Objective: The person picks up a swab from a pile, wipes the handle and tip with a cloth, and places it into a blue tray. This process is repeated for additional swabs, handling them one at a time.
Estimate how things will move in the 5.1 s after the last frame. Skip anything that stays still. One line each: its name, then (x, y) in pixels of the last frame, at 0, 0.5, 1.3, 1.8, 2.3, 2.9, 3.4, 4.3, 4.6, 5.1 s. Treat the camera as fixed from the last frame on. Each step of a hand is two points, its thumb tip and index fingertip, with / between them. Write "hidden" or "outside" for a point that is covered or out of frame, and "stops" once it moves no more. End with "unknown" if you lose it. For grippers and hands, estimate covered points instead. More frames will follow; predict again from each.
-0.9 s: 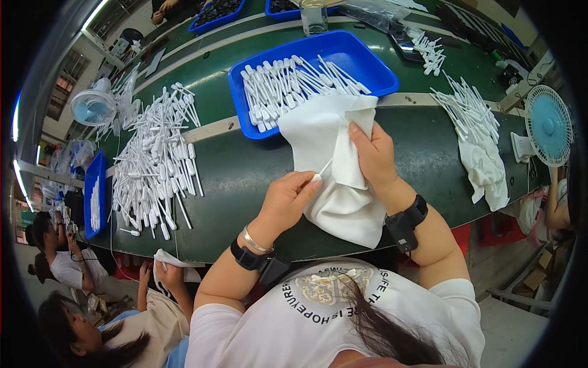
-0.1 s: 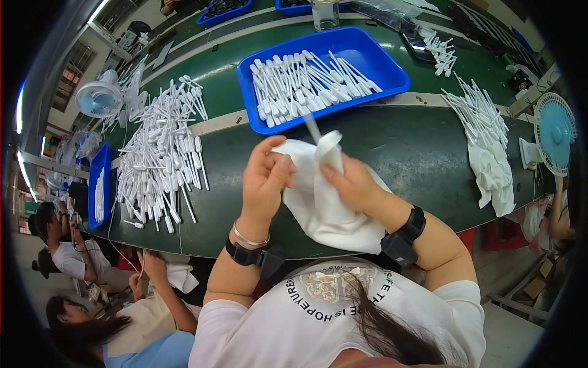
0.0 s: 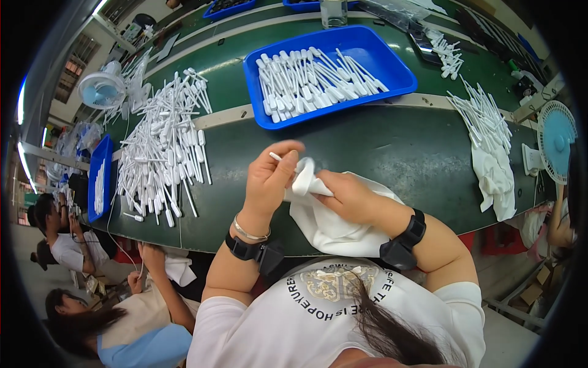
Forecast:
white wiping cloth: (338, 213) (333, 198) (336, 193) (337, 199) (337, 201) (333, 198) (341, 179) (340, 191) (341, 195) (340, 196)
white long-handled swab: (296, 170) (285, 163) (290, 154) (327, 69) hidden hidden hidden hidden hidden hidden
white long-handled swab: (205, 156) (205, 156) (205, 156) (205, 156) (205, 156) (205, 148) (295, 111) (338, 150) (327, 146) (338, 150)
left hand: (288, 154)/(289, 149) (266, 147)/(273, 154) (255, 145)/(268, 151) (311, 59)/(310, 62) (347, 53)/(347, 61) (204, 135)/(201, 128) (262, 130)/(263, 135) (333, 187)/(339, 181) (327, 178)/(330, 171) (332, 182)/(333, 174)
right hand: (318, 188)/(316, 177) (322, 175)/(319, 166) (338, 160)/(326, 161) (319, 174)/(323, 168) (327, 173)/(326, 167) (329, 167)/(326, 165) (357, 135)/(343, 131) (331, 167)/(325, 161) (329, 166)/(334, 150) (328, 170)/(330, 166)

